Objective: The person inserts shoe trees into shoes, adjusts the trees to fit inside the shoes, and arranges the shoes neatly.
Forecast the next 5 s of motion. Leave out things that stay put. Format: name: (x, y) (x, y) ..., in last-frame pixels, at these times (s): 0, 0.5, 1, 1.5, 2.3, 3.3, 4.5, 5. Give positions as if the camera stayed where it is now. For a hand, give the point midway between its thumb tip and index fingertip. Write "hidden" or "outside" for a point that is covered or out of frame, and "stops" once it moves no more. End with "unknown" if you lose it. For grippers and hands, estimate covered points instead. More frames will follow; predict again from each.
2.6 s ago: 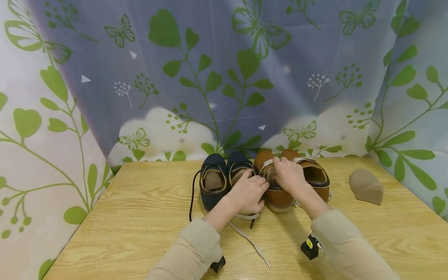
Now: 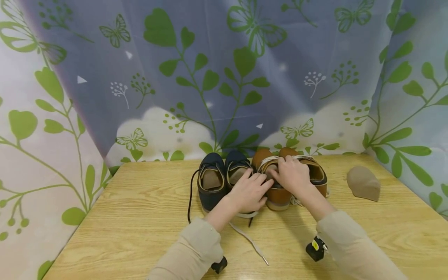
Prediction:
left hand: (268, 186) (274, 187) (285, 184) (292, 183) (301, 188) stops
right hand: (273, 168) (283, 169) (305, 163) (324, 162) (365, 166) (364, 179) (362, 183) (358, 185)

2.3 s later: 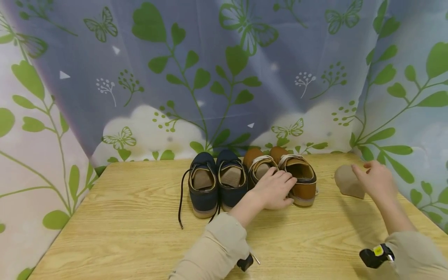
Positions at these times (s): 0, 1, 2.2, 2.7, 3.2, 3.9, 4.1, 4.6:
right hand: (352, 164) (351, 177) (349, 181) (345, 183) (345, 182) (349, 179) stops

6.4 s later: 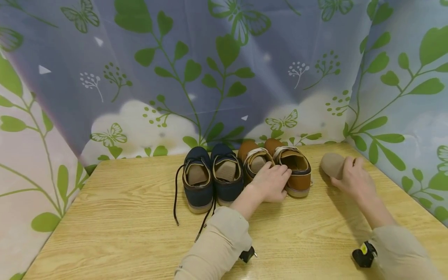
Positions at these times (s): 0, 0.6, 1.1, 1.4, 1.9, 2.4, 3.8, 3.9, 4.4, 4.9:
beige shoe tree: (333, 166) (326, 161) (323, 156) (321, 152) (320, 153) (318, 155) (311, 163) (311, 163) (307, 161) (303, 160)
right hand: (335, 170) (327, 163) (326, 160) (324, 157) (325, 156) (324, 157) (314, 160) (313, 159) (308, 158) (305, 157)

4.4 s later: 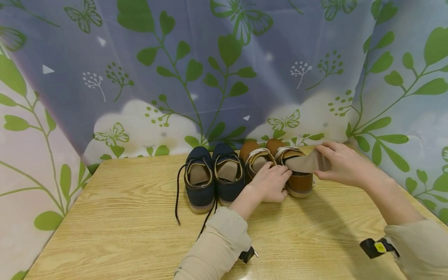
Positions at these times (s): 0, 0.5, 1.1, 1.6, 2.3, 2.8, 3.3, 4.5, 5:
beige shoe tree: (309, 162) (305, 161) (302, 160) (298, 160) (294, 160) (292, 159) stops
right hand: (311, 158) (307, 158) (303, 157) (299, 157) (295, 157) (293, 157) stops

